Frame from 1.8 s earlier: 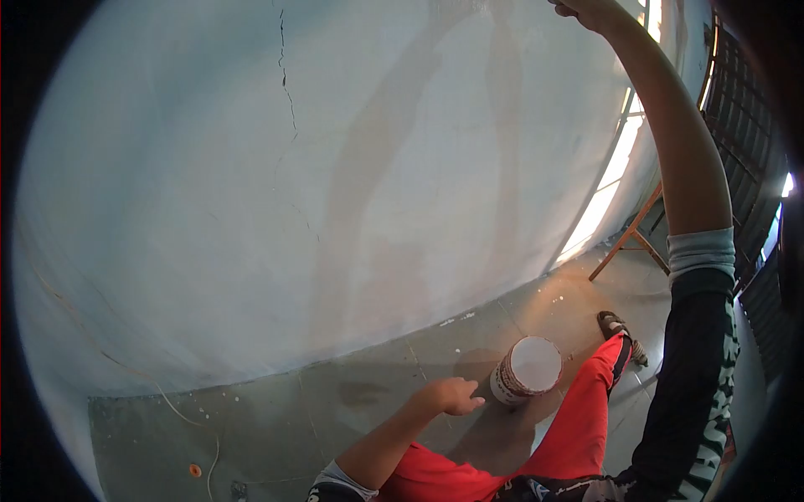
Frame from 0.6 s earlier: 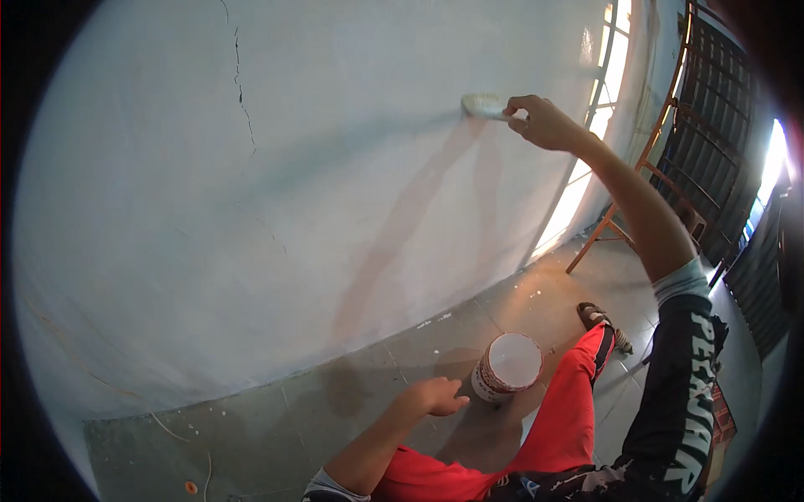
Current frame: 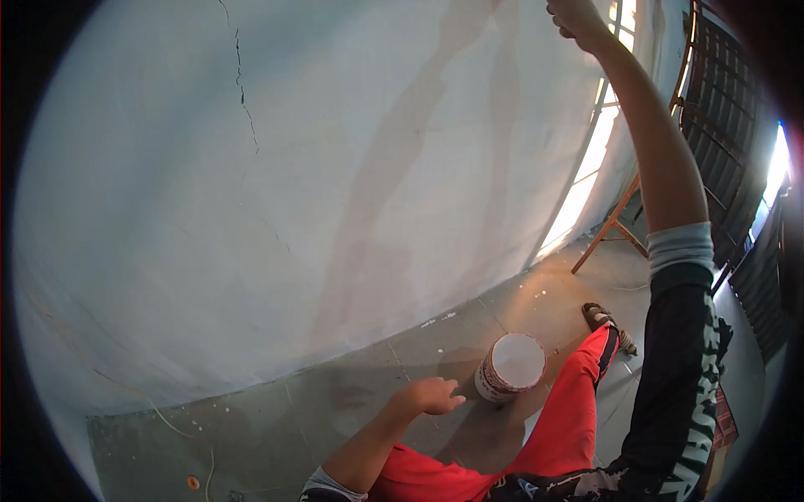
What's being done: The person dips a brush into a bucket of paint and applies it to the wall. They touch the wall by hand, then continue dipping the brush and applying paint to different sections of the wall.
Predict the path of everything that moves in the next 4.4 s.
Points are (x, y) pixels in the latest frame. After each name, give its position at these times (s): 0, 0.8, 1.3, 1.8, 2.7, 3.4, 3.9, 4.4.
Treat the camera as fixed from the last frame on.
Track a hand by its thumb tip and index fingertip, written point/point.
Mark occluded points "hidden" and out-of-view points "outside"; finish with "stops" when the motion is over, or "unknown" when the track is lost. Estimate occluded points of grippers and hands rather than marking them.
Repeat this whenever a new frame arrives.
paint-covered flat paintbrush: (491, 195) (476, 308) (539, 341) (531, 325) hidden (502, 369) stops
right hand: outside (497, 319)/(493, 307) (552, 350)/(551, 344) (547, 319)/(543, 313) (522, 367)/(514, 365) (519, 372)/(506, 369) (515, 369)/(503, 364) (515, 365)/(506, 360)

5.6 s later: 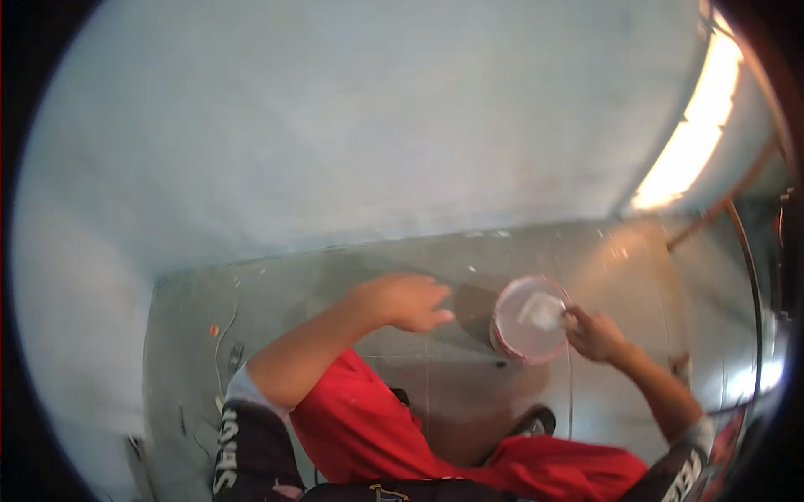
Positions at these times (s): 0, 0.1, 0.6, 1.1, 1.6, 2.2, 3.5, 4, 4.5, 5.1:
paint-covered flat paintbrush: (548, 312) (552, 311) (564, 314) (570, 322) (576, 306) (276, 48) hidden (317, 155) (156, 8) (208, 81)
left hand: (444, 311)/(438, 291) (457, 313)/(446, 295) (465, 307)/(455, 294) (457, 309)/(446, 298) (437, 304)/(427, 292) (425, 325)/(423, 305) (409, 322)/(414, 311) (413, 332)/(421, 314) stops
right hand: (570, 329)/(568, 308) (574, 331)/(574, 306) (586, 333)/(590, 327) (585, 345)/(590, 336) (585, 331)/(592, 326) (280, 76)/(300, 75) unknown

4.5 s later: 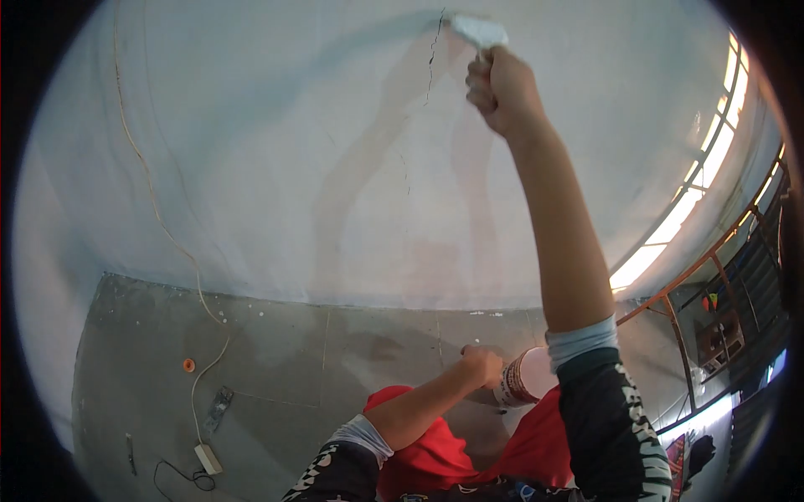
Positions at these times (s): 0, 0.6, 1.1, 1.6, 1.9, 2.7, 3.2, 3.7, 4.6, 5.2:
paint-covered flat paintbrush: (481, 34) (440, 137) (448, 147) (443, 122) (475, 58) (537, 39) (474, 253) (507, 282) (602, 283) (592, 296)
left hand: (496, 376)/(487, 367) (502, 377)/(492, 368) (492, 379)/(492, 362) (490, 381)/(486, 370) (486, 374)/(479, 365) (496, 377)/(488, 367) (505, 378)/(495, 368) (504, 366)/(488, 360) (506, 341)/(502, 364) (512, 370)/(501, 381)
right hand: (487, 51)/(488, 58) (464, 131)/(478, 125) (445, 166)/(444, 171) (456, 128)/(465, 125) (472, 78)/(469, 78) (555, 46)/(560, 52) (481, 251)/(480, 257) (524, 283)/(527, 294) (607, 277)/(604, 284) (595, 290)/(592, 299)

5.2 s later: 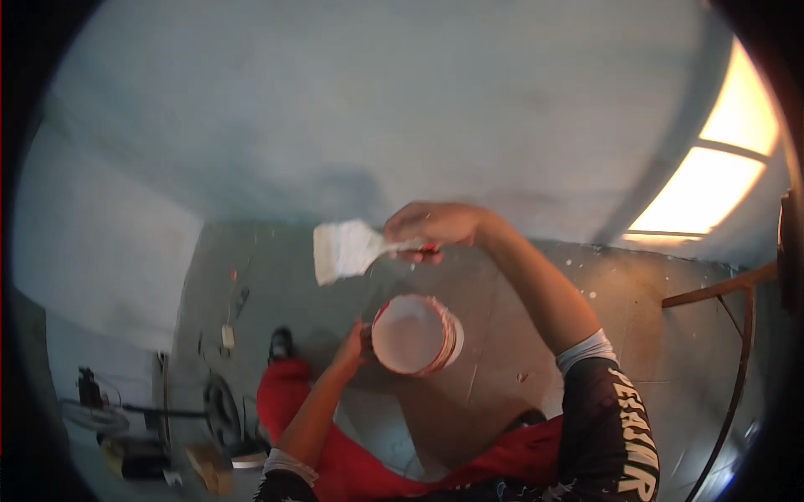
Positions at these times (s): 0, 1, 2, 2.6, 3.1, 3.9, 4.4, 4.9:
paint-covered flat paintbrush: (358, 248) (403, 258) (401, 257) (407, 252) (418, 253) (430, 258) (429, 258) (427, 326)
red and white paint bucket: (416, 335) (418, 337) (416, 334) (414, 335) (418, 338) (434, 345) (426, 345) (426, 345)
left hand: (356, 314)/(373, 324) (359, 326)/(385, 341) (386, 304)/(380, 303) (386, 307)/(380, 305) (387, 306)/(379, 301) (395, 322)/(388, 320) (346, 300)/(341, 296) (373, 294)/(367, 296)
right hand: (390, 236)/(400, 253) (429, 249)/(440, 261) (431, 246)/(439, 262) (441, 245)/(445, 262) (449, 245)/(453, 261) (461, 248)/(464, 266) (457, 249)/(467, 269) (446, 319)/(462, 316)

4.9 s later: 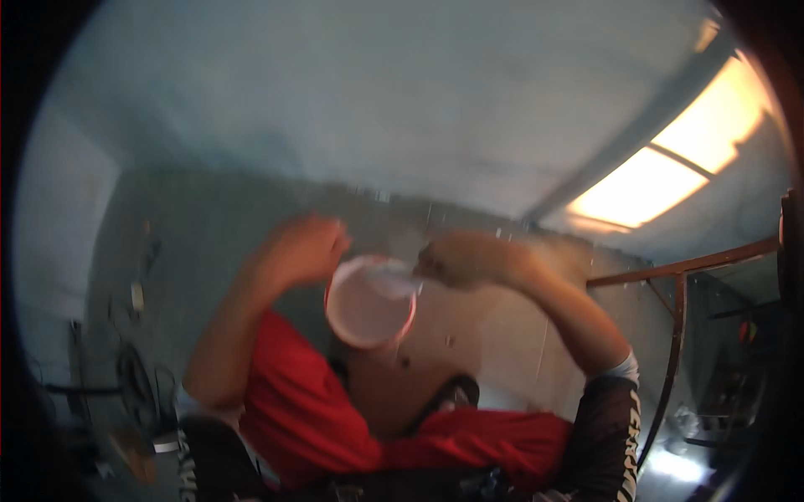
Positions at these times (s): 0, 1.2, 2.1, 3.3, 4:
paint-covered flat paintbrush: (397, 279) hidden (388, 294) (645, 191) (667, 187)
left hand: (338, 241)/(328, 244) (307, 270)/(296, 269) (321, 248)/(313, 240) (356, 251)/(338, 254) (368, 255)/(351, 249)
right hand: (422, 270)/(433, 269) (345, 299)/(343, 295) (414, 288)/(416, 305) (644, 217)/(629, 213) (666, 215)/(652, 211)

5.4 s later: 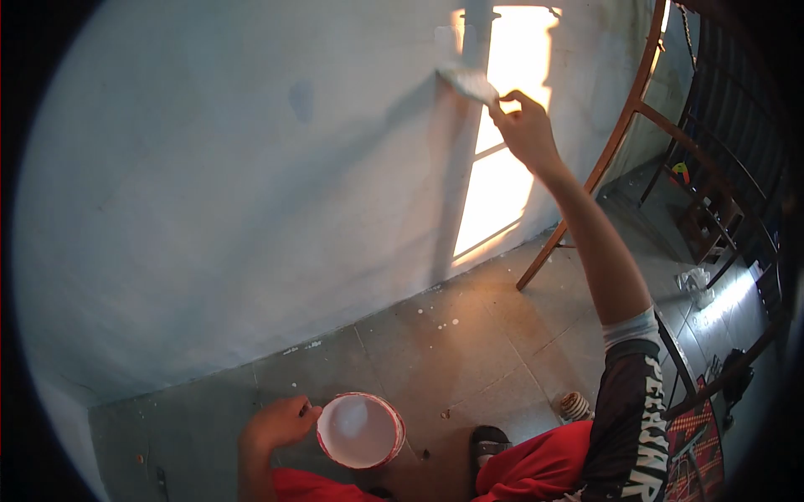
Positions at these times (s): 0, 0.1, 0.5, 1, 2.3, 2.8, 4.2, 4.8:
paint-covered flat paintbrush: (475, 87) (477, 127) (480, 12) (468, 163) hidden (501, 144) (428, 64) outside
left hand: (319, 409)/(306, 415) (318, 409)/(305, 415) (316, 407)/(304, 413) (310, 410)/(298, 416) (315, 394)/(303, 400) (314, 396)/(301, 400) (304, 396)/(294, 401) (307, 398)/(298, 405)
right hand: (492, 102)/(497, 105) (494, 137)/(498, 138) (502, 22)/(502, 26) (490, 169)/(490, 171) (540, 9)/(543, 18) (521, 144)/(522, 148) (451, 74)/(457, 72) outside

